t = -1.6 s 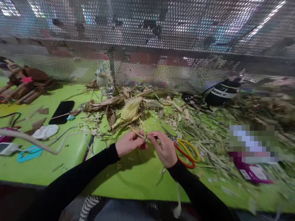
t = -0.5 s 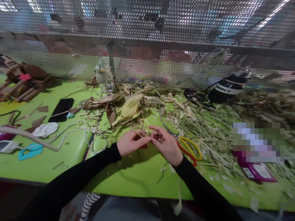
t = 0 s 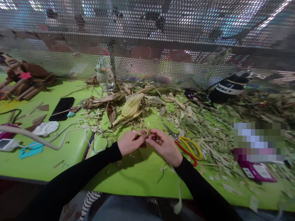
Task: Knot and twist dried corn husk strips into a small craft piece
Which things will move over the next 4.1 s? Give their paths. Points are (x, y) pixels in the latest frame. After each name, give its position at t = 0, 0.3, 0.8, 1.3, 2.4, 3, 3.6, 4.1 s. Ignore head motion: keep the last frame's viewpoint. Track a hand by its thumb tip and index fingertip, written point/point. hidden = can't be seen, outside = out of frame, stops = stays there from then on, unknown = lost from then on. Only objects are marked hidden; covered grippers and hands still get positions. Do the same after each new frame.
knotted corn husk strip piece: (147, 136) (145, 135) (145, 138) (143, 138) (150, 136) (149, 144) (149, 141) (150, 144)
left hand: (146, 137)/(146, 145) (149, 134)/(148, 139) (148, 137)/(148, 151) (145, 142)/(148, 154) (153, 141)/(151, 145) (154, 143)/(153, 148) (148, 137)/(149, 140) (153, 142)/(152, 146)
right hand: (147, 139)/(145, 135) (151, 137)/(147, 136) (147, 140)/(145, 138) (147, 138)/(144, 136) (150, 135)/(146, 140) (152, 143)/(151, 146) (155, 140)/(150, 141) (154, 144)/(152, 143)

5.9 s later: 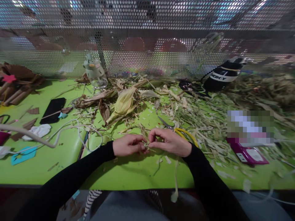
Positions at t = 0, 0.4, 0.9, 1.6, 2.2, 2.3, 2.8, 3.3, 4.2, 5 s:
knotted corn husk strip piece: (146, 145) (146, 147) (144, 134) (140, 124) (143, 129) (143, 130) (144, 135) (149, 137) (146, 133) (142, 137)
left hand: (149, 146)/(148, 149) (148, 149)/(148, 153) (145, 135)/(145, 136) (141, 126)/(140, 119) (144, 132)/(143, 126) (144, 133)/(142, 129) (147, 136)/(150, 133) (150, 142)/(149, 134) (146, 134)/(147, 132) (147, 142)/(144, 138)
right hand: (148, 145)/(152, 142) (146, 148)/(149, 146) (147, 132)/(144, 127) (141, 132)/(140, 138) (149, 125)/(146, 127) (147, 127)/(147, 130) (145, 128)/(144, 129) (151, 124)/(151, 128) (149, 126)/(149, 130) (144, 129)/(143, 128)

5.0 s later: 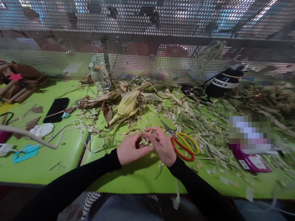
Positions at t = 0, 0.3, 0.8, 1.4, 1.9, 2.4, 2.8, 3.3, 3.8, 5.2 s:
knotted corn husk strip piece: (145, 140) (143, 146) (151, 148) (147, 138) (144, 135) (145, 134) (144, 131) (142, 132) (143, 134) (144, 135)
left hand: (150, 145)/(147, 142) (150, 149)/(147, 148) (155, 152)/(149, 157) (150, 138)/(149, 143) (145, 130)/(147, 136) (148, 135)/(144, 133) (144, 132)/(142, 127) (143, 130)/(142, 126) (145, 136)/(144, 130) (146, 135)/(145, 133)
right hand: (147, 133)/(145, 131) (144, 138)/(144, 136) (147, 133)/(148, 134) (149, 132)/(149, 133) (147, 134)/(151, 140) (152, 131)/(155, 134) (142, 140)/(145, 149) (141, 142)/(146, 151) (145, 136)/(145, 135) (145, 136)/(141, 134)

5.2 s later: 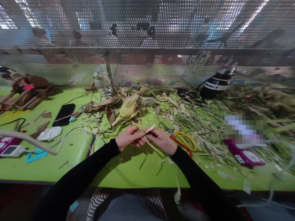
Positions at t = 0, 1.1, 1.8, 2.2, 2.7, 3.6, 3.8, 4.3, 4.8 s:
knotted corn husk strip piece: (145, 134) (142, 129) (142, 132) (142, 131) (141, 135) (140, 139) (141, 135) (139, 140) (140, 143)
left hand: (146, 133)/(145, 132) (142, 130)/(145, 128) (146, 133)/(143, 130) (144, 133)/(142, 129) (143, 142)/(143, 139) (143, 144)/(142, 142) (144, 138)/(144, 141) (144, 145)/(147, 147) (148, 148)/(149, 148)
right hand: (145, 135)/(142, 133) (150, 133)/(147, 128) (146, 133)/(144, 134) (145, 132)/(145, 132) (144, 136)/(142, 135) (143, 139)/(140, 139) (144, 137)/(142, 136) (142, 139)/(139, 137) (142, 143)/(142, 143)

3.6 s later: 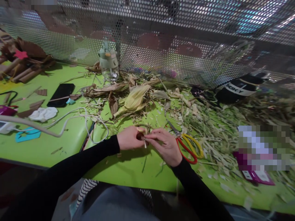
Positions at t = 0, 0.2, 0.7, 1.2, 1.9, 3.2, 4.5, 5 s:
knotted corn husk strip piece: (144, 136) (146, 133) (143, 138) (144, 142) (159, 152) (160, 140) (155, 139) (157, 143)
left hand: (147, 143)/(145, 140) (150, 138)/(149, 140) (148, 144)/(150, 147) (152, 148)/(153, 149) (165, 154)/(161, 152) (154, 136)/(160, 135) (158, 143)/(157, 136) (161, 149)/(157, 142)
right hand: (148, 138)/(144, 137) (150, 136)/(147, 134) (147, 137)/(144, 135) (147, 143)/(146, 142) (163, 155)/(160, 154) (165, 144)/(160, 147) (156, 143)/(154, 141) (158, 149)/(157, 153)

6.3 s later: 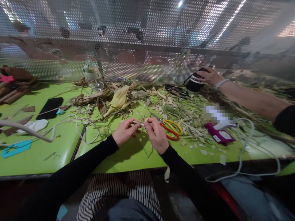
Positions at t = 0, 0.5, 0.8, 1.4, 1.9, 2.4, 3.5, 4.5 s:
knotted corn husk strip piece: (142, 125) (141, 125) (142, 128) (146, 134) (144, 128) (141, 131) (145, 134) (146, 138)
left hand: (143, 124)/(140, 126) (143, 125)/(140, 122) (147, 130)/(142, 126) (148, 135)/(145, 135) (141, 124)/(139, 129) (144, 130)/(137, 131) (145, 133)/(142, 134) (149, 142)/(145, 136)
right hand: (145, 122)/(147, 126) (144, 122)/(145, 124) (145, 121)/(145, 124) (147, 121)/(147, 125) (151, 120)/(150, 122) (142, 131)/(143, 132) (149, 129)/(147, 132) (150, 136)/(153, 135)

